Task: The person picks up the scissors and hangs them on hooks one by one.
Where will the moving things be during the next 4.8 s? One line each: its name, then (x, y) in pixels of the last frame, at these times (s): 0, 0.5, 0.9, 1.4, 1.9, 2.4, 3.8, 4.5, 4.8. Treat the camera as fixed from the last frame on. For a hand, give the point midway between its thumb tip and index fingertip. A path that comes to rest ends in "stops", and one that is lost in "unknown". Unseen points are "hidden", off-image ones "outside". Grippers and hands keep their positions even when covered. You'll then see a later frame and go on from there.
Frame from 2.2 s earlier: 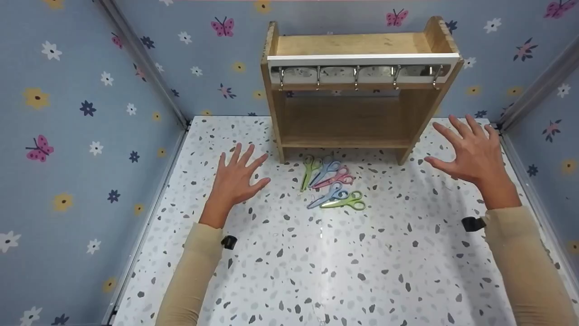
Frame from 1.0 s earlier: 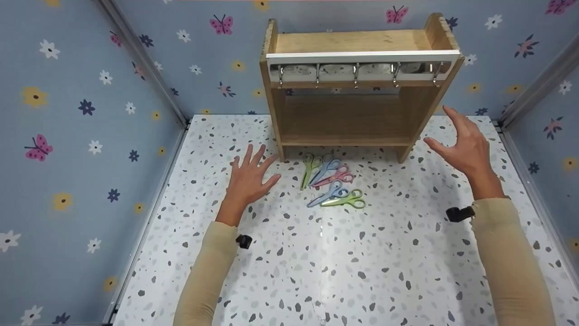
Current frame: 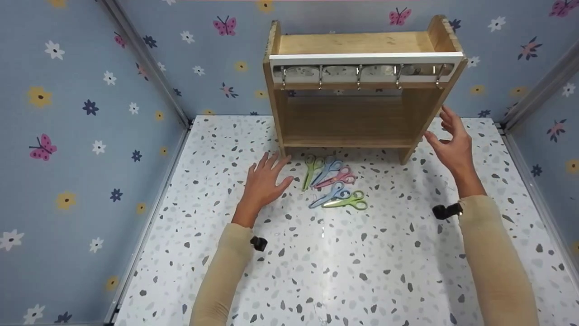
left hand: (285, 163) (289, 163) (292, 164) (295, 165) (297, 166) (298, 166) (300, 172) stops

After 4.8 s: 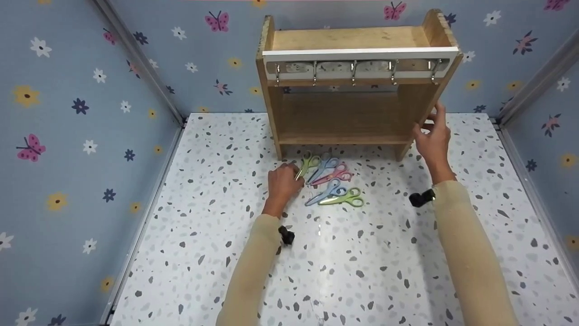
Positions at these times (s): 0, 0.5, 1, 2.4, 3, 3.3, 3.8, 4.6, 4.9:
green scissors: (306, 166) (307, 165) (307, 166) (307, 163) (308, 155) (309, 152) (309, 145) (307, 138) (306, 135)
left hand: (293, 172) (293, 173) (293, 174) (291, 170) (291, 165) (291, 161) (291, 156) (289, 149) (288, 146)

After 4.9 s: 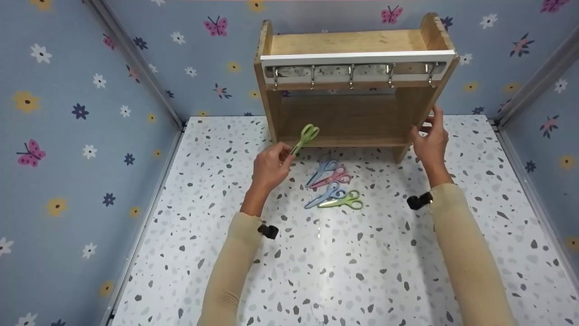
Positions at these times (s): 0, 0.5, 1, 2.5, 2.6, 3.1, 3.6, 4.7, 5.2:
green scissors: (305, 139) (299, 132) (293, 124) (282, 105) stops
left hand: (287, 149) (282, 145) (276, 138) (268, 122) stops

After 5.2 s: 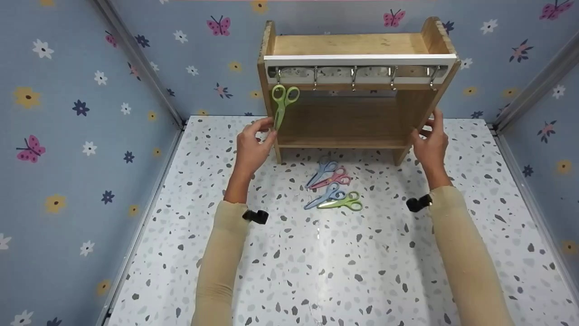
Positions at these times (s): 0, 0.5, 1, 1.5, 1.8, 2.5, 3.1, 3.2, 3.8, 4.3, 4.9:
left hand: (268, 121) (269, 121) (269, 123) (269, 130) (268, 133) (272, 142) (281, 146) (282, 146) (289, 147) (295, 148) (300, 152)

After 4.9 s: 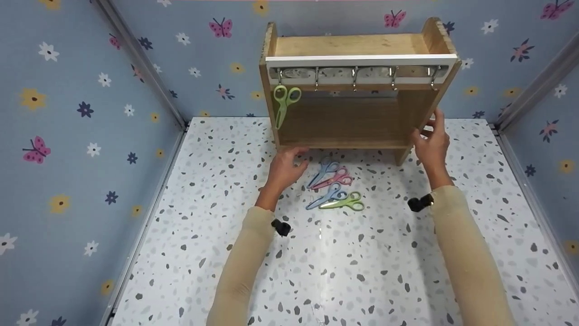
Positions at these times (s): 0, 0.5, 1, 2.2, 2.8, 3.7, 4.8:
left hand: (301, 152) (302, 155) (306, 159) (309, 169) stops

